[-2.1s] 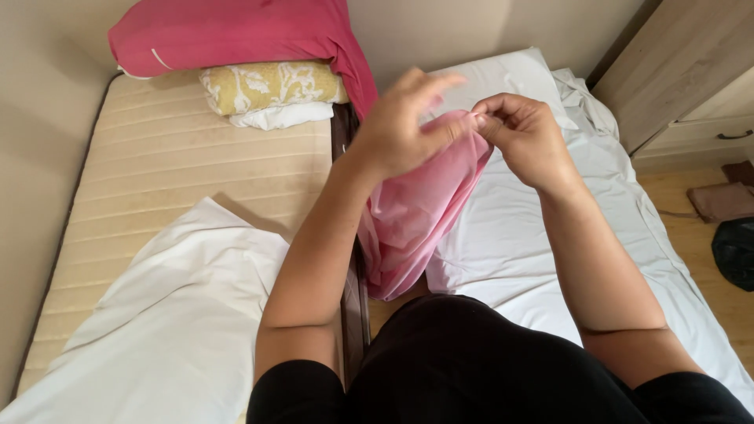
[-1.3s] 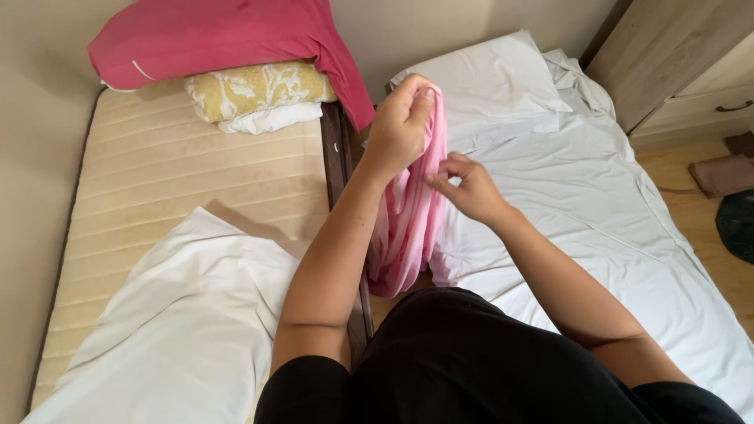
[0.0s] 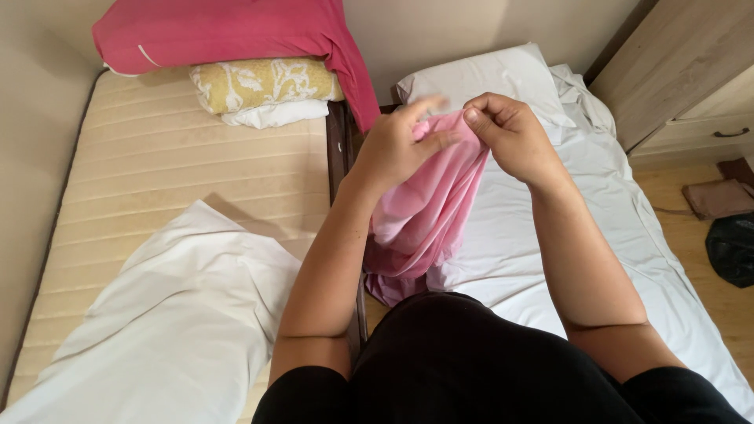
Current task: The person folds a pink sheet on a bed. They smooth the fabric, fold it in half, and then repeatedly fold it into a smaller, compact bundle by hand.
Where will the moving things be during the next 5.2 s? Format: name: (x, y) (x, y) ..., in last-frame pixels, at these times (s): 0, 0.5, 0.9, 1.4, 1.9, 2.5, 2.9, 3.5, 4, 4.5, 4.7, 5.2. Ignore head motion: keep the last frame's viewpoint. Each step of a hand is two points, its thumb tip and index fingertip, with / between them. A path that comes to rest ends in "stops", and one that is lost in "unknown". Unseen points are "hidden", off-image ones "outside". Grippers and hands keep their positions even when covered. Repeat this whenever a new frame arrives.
light pink sheet: (424, 212) (417, 218) (401, 209) (412, 204) (403, 202) (388, 211) (396, 202) (407, 218) (403, 218) (404, 223) (398, 224) (364, 200)
left hand: (451, 131)/(440, 117) (424, 115)/(421, 121) (371, 95)/(376, 99) (410, 142)/(408, 144) (389, 102)/(378, 117) (379, 95)/(380, 109) (342, 89)/(342, 111) (440, 146)/(428, 122) (420, 149)/(412, 143) (435, 140)/(437, 135) (431, 135)/(436, 126) (374, 79)/(373, 74)
right hand: (467, 113)/(462, 124) (432, 169)/(435, 163) (435, 183)/(435, 183) (490, 115)/(487, 114) (442, 140)/(438, 136) (399, 203)/(401, 198) (444, 151)/(450, 152) (445, 138)/(449, 129) (446, 147)/(446, 142) (437, 154)/(437, 146) (424, 164)/(429, 156) (386, 200)/(399, 207)

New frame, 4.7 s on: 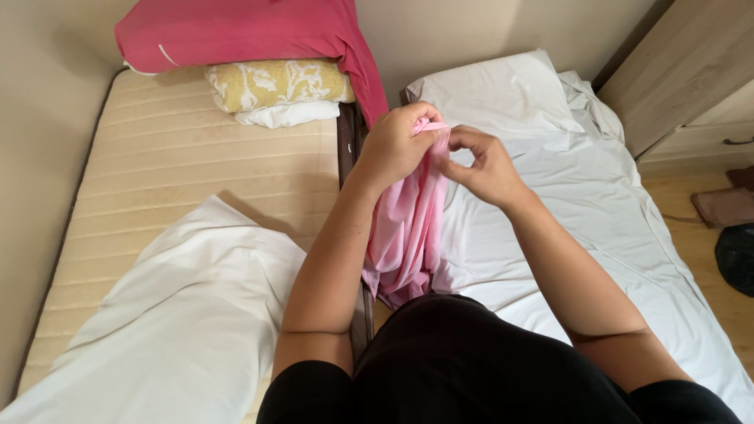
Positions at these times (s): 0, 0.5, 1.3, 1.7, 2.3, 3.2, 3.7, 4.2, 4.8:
light pink sheet: (406, 221) (373, 197) (360, 189) (396, 221) (446, 232) (437, 226) (436, 225) (428, 201) (406, 187)
left hand: (440, 134)/(445, 125) (386, 77)/(386, 72) (268, 87)/(274, 88) (427, 128)/(425, 113) (488, 169)/(479, 166) (482, 122)/(476, 130) (485, 115)/(466, 132) (401, 83)/(403, 102) (317, 57)/(341, 66)
right hand: (433, 163)/(437, 155) (395, 199)/(407, 205) (443, 127)/(454, 119) (453, 139)/(458, 138) (484, 155)/(483, 141) (464, 176)/(472, 169) (450, 196)/(453, 192) (506, 143)/(504, 144) (506, 148)/(496, 151)

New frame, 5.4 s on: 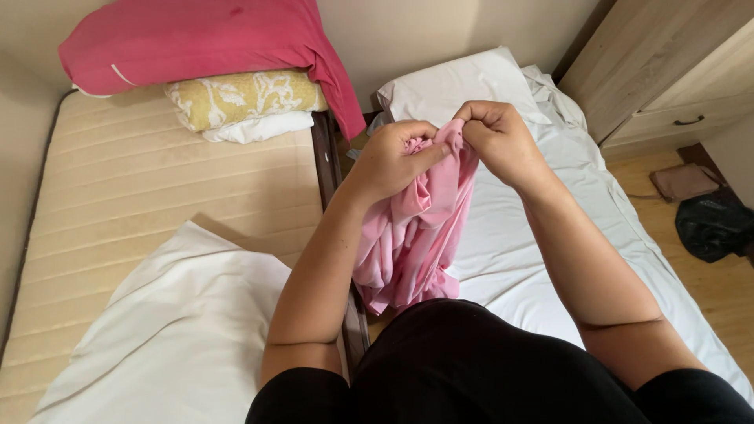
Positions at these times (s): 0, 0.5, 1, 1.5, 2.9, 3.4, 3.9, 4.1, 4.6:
light pink sheet: (415, 224) (409, 226) (413, 214) (426, 200) (419, 225) (416, 226) (412, 231) (410, 231) (430, 203)
left hand: (448, 150)/(445, 143) (431, 129)/(429, 129) (406, 117)/(408, 112) (384, 107)/(385, 104) (430, 138)/(427, 139) (422, 142)/(418, 137) (412, 146)/(410, 146) (404, 146)/(403, 144) (392, 127)/(390, 133)
right hand: (470, 129)/(451, 137) (454, 150)/(449, 161) (458, 174)/(469, 187) (507, 128)/(514, 132) (427, 163)/(429, 151) (418, 180)/(431, 164) (414, 191)/(420, 182) (415, 194)/(420, 187) (500, 119)/(496, 130)

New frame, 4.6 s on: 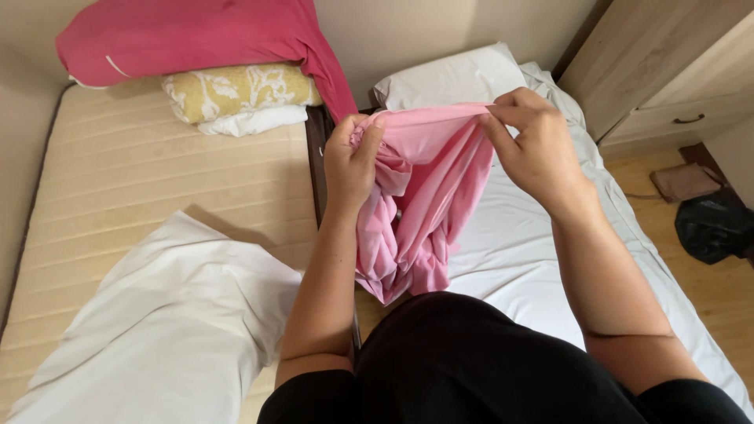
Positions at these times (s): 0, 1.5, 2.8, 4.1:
light pink sheet: (415, 198) (409, 214) (403, 206) (428, 196)
left hand: (377, 122)/(377, 128) (402, 124)/(406, 119) (387, 108)/(390, 111) (378, 126)/(363, 141)
right hand: (482, 114)/(478, 125) (420, 172)/(425, 169) (423, 177)/(427, 171) (514, 92)/(513, 102)

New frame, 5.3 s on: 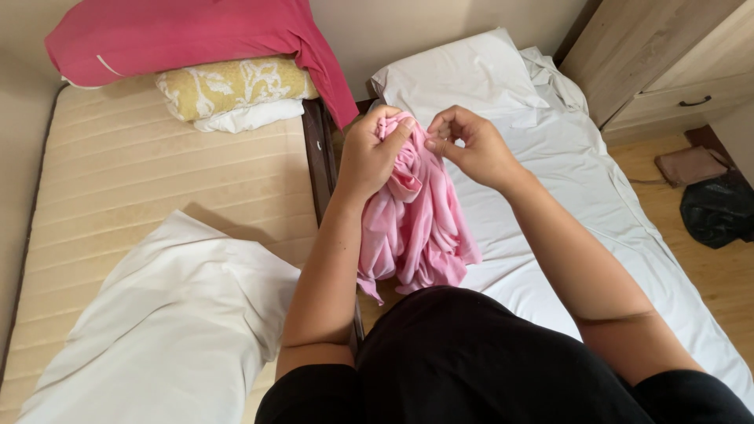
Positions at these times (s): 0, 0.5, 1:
light pink sheet: (415, 210) (408, 197) (398, 205)
left hand: (409, 123)/(407, 123) (376, 107)/(377, 109) (371, 105)/(371, 107)
right hand: (428, 147)/(430, 131) (450, 137)/(442, 145) (403, 180)/(409, 172)

